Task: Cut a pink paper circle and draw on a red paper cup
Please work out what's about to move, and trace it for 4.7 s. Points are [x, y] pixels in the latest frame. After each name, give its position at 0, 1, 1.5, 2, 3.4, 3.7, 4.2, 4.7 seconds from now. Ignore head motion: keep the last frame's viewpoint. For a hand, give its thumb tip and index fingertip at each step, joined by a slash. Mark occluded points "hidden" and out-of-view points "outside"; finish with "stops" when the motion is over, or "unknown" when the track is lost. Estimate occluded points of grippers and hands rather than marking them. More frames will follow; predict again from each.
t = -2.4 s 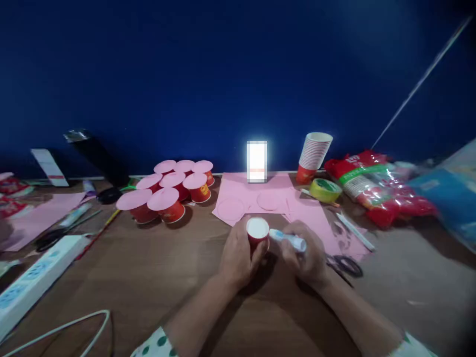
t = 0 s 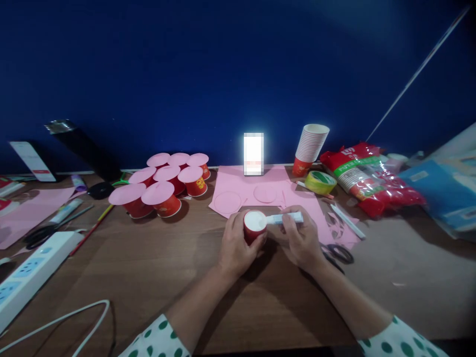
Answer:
red paper cup: [254, 227] [254, 227] [254, 228] [254, 227] [255, 230] [258, 242] stops
white and blue glue pen: [285, 218] [284, 225] [311, 208] hidden hidden hidden [345, 227] [345, 227]
pink paper circle: [265, 194] [265, 194] [265, 194] [265, 194] [282, 191] [277, 199] [261, 203] [258, 222]
left hand: [262, 232]/[253, 212] [262, 231]/[253, 213] [260, 233]/[248, 210] [256, 235]/[243, 207] [245, 223]/[241, 207] [248, 216]/[247, 206] [250, 201]/[244, 195] [249, 207]/[240, 207]
right hand: [285, 215]/[283, 217] [284, 219]/[283, 224] [311, 210]/[312, 205] [283, 197]/[284, 187] [271, 191]/[274, 186] [265, 189]/[268, 194] [272, 191]/[273, 196] [264, 209]/[268, 210]

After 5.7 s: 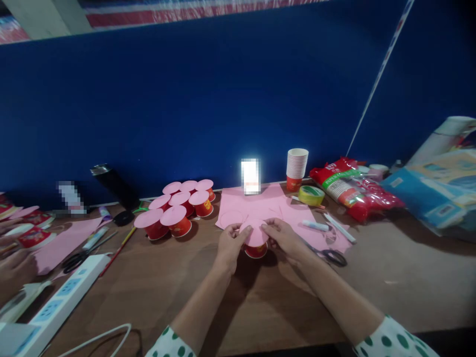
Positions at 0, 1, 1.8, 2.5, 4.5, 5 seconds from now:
left hand: [253, 225]/[245, 225] [251, 225]/[247, 227] [258, 235]/[245, 226] [257, 238]/[247, 228] unknown
right hand: [259, 224]/[264, 226] [258, 228]/[262, 225] [259, 227]/[262, 225] [260, 226]/[263, 225] [262, 231]/[264, 224] [257, 250]/[256, 226]

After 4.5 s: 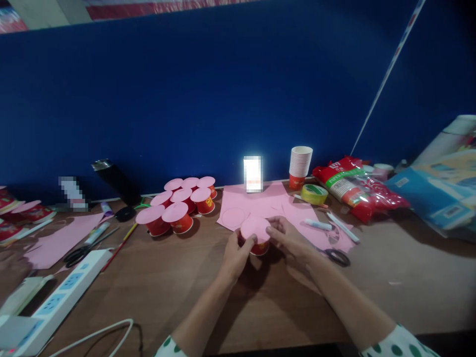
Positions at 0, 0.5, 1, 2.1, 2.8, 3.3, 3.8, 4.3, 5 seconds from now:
red paper cup: [259, 245] [254, 247] [218, 242] [199, 221] [193, 224] [193, 224] [193, 224] [198, 223] [198, 223]
pink paper circle: [255, 229] [253, 233] [216, 225] [195, 210] [190, 212] [190, 212] [190, 212] [196, 210] [195, 211]
right hand: [264, 229]/[266, 222] [259, 248]/[258, 224] [228, 242]/[229, 220] [206, 224]/[213, 212] [179, 251]/[171, 243] unknown

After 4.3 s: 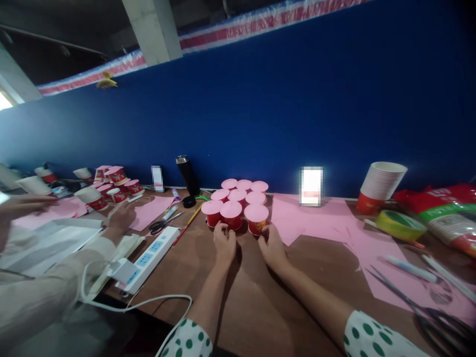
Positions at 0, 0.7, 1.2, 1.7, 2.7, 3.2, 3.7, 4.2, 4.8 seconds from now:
pink paper square with traced circle: [287, 230] [287, 230] [284, 229] [308, 267] [333, 306] [339, 308] [338, 253] [340, 261] [351, 277]
black scissors: [419, 311] [419, 311] [419, 311] [419, 311] [422, 313] [418, 312] [408, 308] [369, 251] [356, 260]
left hand: [231, 230]/[229, 227] [232, 232]/[231, 227] [228, 229]/[225, 226] [272, 251]/[270, 247] [314, 292]/[301, 261] [315, 287]/[311, 264] [319, 240]/[310, 234] [317, 244]/[308, 237] [330, 256]/[317, 243]
right hand: [263, 236]/[262, 232] [261, 238]/[259, 233] [284, 240]/[281, 228] [311, 286]/[302, 270] [428, 321]/[422, 309] [430, 326]/[416, 314] [430, 322]/[409, 303] [363, 253]/[357, 242] [348, 264]/[350, 250]

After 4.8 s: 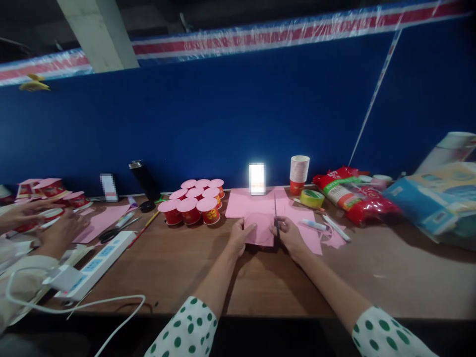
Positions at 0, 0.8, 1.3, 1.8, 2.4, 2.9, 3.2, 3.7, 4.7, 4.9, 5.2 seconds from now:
pink paper square with traced circle: [260, 229] [264, 226] [265, 227] [263, 226] [263, 227] [252, 217] [252, 218] stops
black scissors: [277, 224] [282, 221] [283, 221] [282, 221] [282, 221] [274, 222] [272, 229] [272, 232] stops
left hand: [259, 224]/[254, 219] [262, 227]/[260, 225] [263, 228]/[261, 226] [263, 228]/[260, 226] [264, 228]/[260, 225] [252, 218]/[249, 216] stops
right hand: [269, 227]/[275, 219] [273, 223]/[279, 218] [273, 224]/[280, 218] [272, 224]/[279, 218] [273, 223]/[279, 218] [268, 228]/[268, 223] [267, 231]/[264, 229] stops

